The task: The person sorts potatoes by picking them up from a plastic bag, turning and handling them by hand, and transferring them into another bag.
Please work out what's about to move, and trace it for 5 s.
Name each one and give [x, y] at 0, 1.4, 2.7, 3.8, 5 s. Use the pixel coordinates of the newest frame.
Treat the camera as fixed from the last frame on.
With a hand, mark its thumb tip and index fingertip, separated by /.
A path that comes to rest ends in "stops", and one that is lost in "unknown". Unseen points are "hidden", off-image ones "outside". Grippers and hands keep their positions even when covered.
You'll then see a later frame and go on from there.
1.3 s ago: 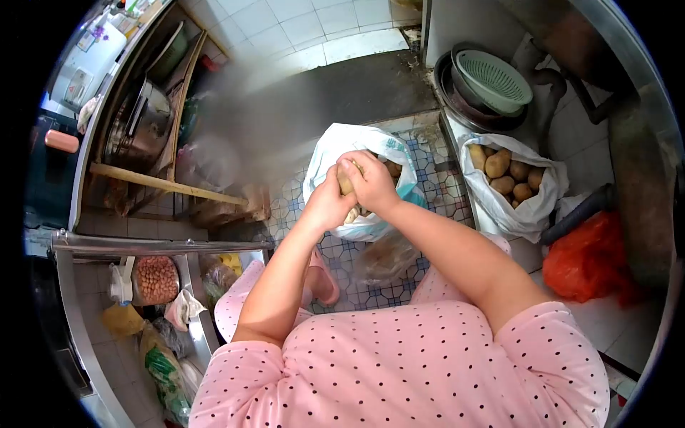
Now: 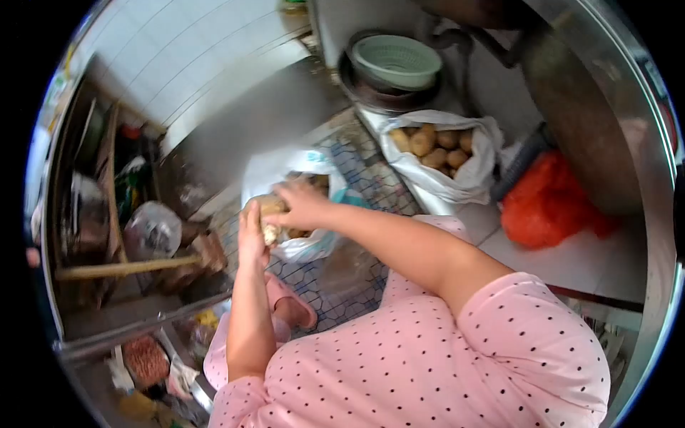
pale garlic bulb: [271, 233] [229, 232] hidden hidden hidden
large oval brown potato: hidden hidden hidden [300, 205] [270, 224]
left hand: [252, 200]/[262, 201] [221, 221]/[230, 209] [219, 329]/[216, 325] [286, 196]/[280, 185] [250, 224]/[266, 207]
right hand: [272, 221]/[276, 181] [283, 194]/[269, 176] [273, 239]/[269, 226] [304, 191]/[299, 174] [275, 195]/[264, 200]

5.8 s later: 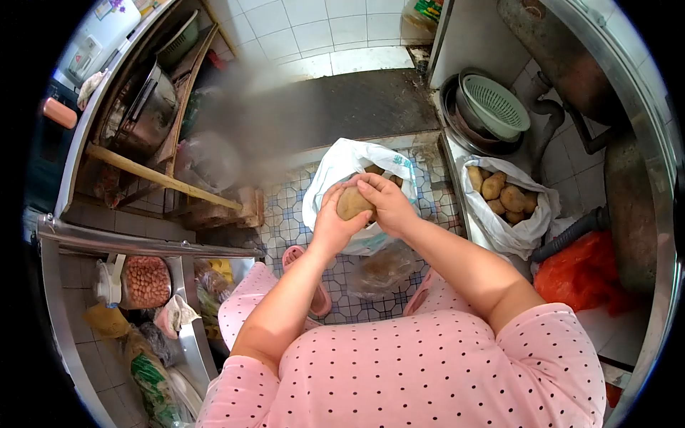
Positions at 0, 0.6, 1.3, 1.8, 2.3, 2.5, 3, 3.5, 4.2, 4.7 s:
large oval brown potato: [354, 203] [358, 201] [350, 194] [373, 184] [388, 175] [385, 193] [522, 198] [495, 183] stops
small yellowish potato: hidden hidden hidden [351, 200] [343, 185] [411, 198] [510, 220] [512, 217] hidden hidden
left hand: [368, 215]/[350, 186] [369, 214]/[355, 193] [362, 207]/[335, 179] [363, 202]/[351, 182] [346, 190]/[338, 168] [366, 209]/[354, 172] [436, 233]/[440, 211] [467, 215]/[473, 213] [461, 207]/[472, 196] [359, 209]/[363, 194]
right hand: [359, 182]/[348, 183] [369, 169]/[356, 171] [365, 177]/[359, 170] [386, 160]/[364, 170] [406, 154]/[368, 160] [393, 170]/[369, 167] [505, 209]/[522, 198] [509, 226]/[528, 217] [493, 205]/[502, 191] [386, 199]/[382, 194]

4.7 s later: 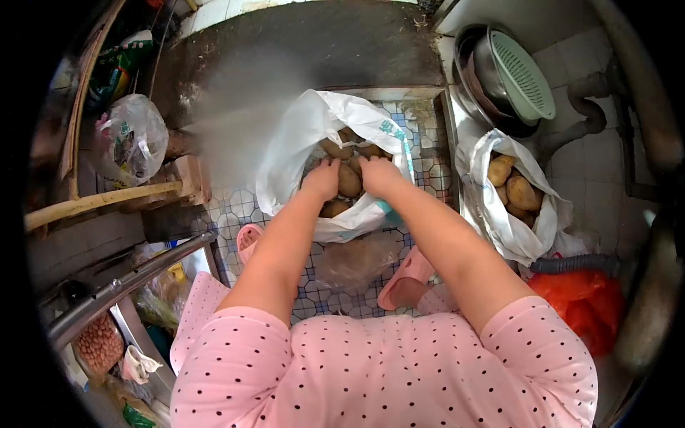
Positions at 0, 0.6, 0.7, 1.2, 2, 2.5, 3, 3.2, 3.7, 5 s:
long brown potato: [348, 179] [339, 178] [342, 173] [363, 205] [360, 205] [354, 199] [352, 187] [354, 210] [345, 189] hidden
left hand: [330, 183]/[335, 161] [323, 184]/[328, 149] [323, 183]/[307, 143] [335, 162]/[348, 165] [345, 164]/[364, 170] [310, 155]/[329, 152] [351, 176]/[335, 150] [329, 171]/[347, 157] [320, 171]/[319, 149] [319, 198]/[324, 190]
right hand: [368, 174]/[362, 165] [339, 194]/[339, 162] [340, 200]/[351, 153] [363, 225]/[372, 175] [363, 228]/[359, 180] [369, 205]/[352, 182] [351, 213]/[347, 168] [360, 233]/[348, 175] [349, 220]/[349, 164] [509, 214]/[520, 186]

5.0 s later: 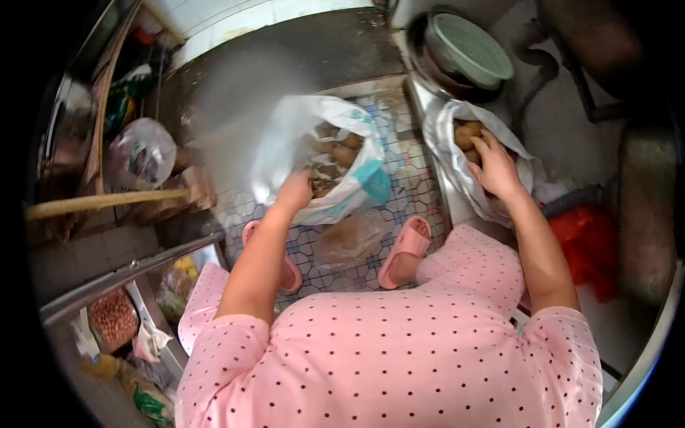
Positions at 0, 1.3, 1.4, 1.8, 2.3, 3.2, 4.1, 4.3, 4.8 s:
large blotchy yellow potato: hidden [301, 165] [313, 167] [316, 156] [323, 164] [316, 152] [309, 156] [308, 158] [325, 151]
left hand: [306, 183]/[310, 177] [309, 174]/[297, 154] [311, 173]/[301, 152] [304, 142]/[308, 133] [304, 145]/[316, 144] [285, 148]/[300, 145] [281, 154]/[296, 148] [281, 155]/[296, 149] [300, 156]/[315, 151]
right hand: [471, 164]/[476, 137] [328, 195]/[332, 181] [326, 181]/[335, 155] [320, 183]/[326, 137] [327, 190]/[333, 147] [332, 167]/[344, 111] [322, 152]/[322, 130] [321, 152]/[319, 133] [316, 164]/[331, 137]

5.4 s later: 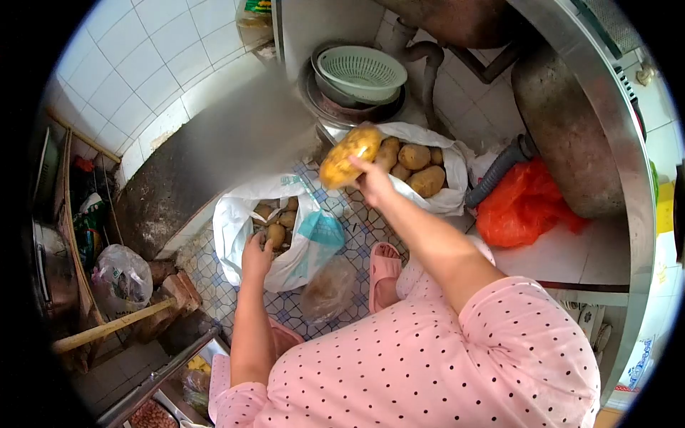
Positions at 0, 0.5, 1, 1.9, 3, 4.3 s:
large blotchy yellow potato: [349, 156] [437, 163] [435, 240] [438, 233] stops
small oval tan potato: hidden hidden hidden [275, 243] [281, 250] [260, 250]
left hand: [271, 240]/[261, 234] [291, 237]/[284, 224] [273, 265]/[263, 253] [270, 267]/[268, 254] [279, 244]/[274, 242] [240, 242]/[254, 238]
right hand: [349, 159]/[353, 151] [442, 170]/[440, 161] [444, 242]/[438, 236] [388, 227]/[380, 214] [306, 262]/[300, 247] [274, 273]/[262, 234]

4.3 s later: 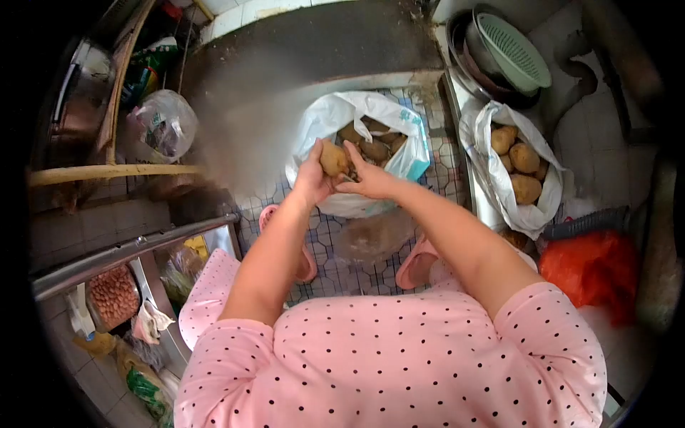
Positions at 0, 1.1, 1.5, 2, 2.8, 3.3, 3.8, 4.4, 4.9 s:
small oval tan potato: [334, 159] [506, 157] [502, 165] stops
oblong golden potato: hidden hidden [348, 156] [348, 156] [345, 157] [348, 166] [344, 174] [340, 162] [347, 164]
left hand: [317, 140]/[334, 144] [351, 183]/[345, 166] [344, 210]/[347, 199] [336, 199]/[341, 187] [347, 163]/[341, 144] [361, 172]/[341, 160] [348, 175]/[336, 154] [315, 140]/[326, 141] [315, 146]/[323, 140]
right hand: [338, 190]/[345, 144] [511, 169]/[513, 158] [435, 162]/[426, 141] [389, 204]/[389, 203] [362, 181]/[369, 155] [347, 157]/[347, 151] [361, 150]/[354, 149] [343, 183]/[346, 147] [348, 187]/[354, 149]

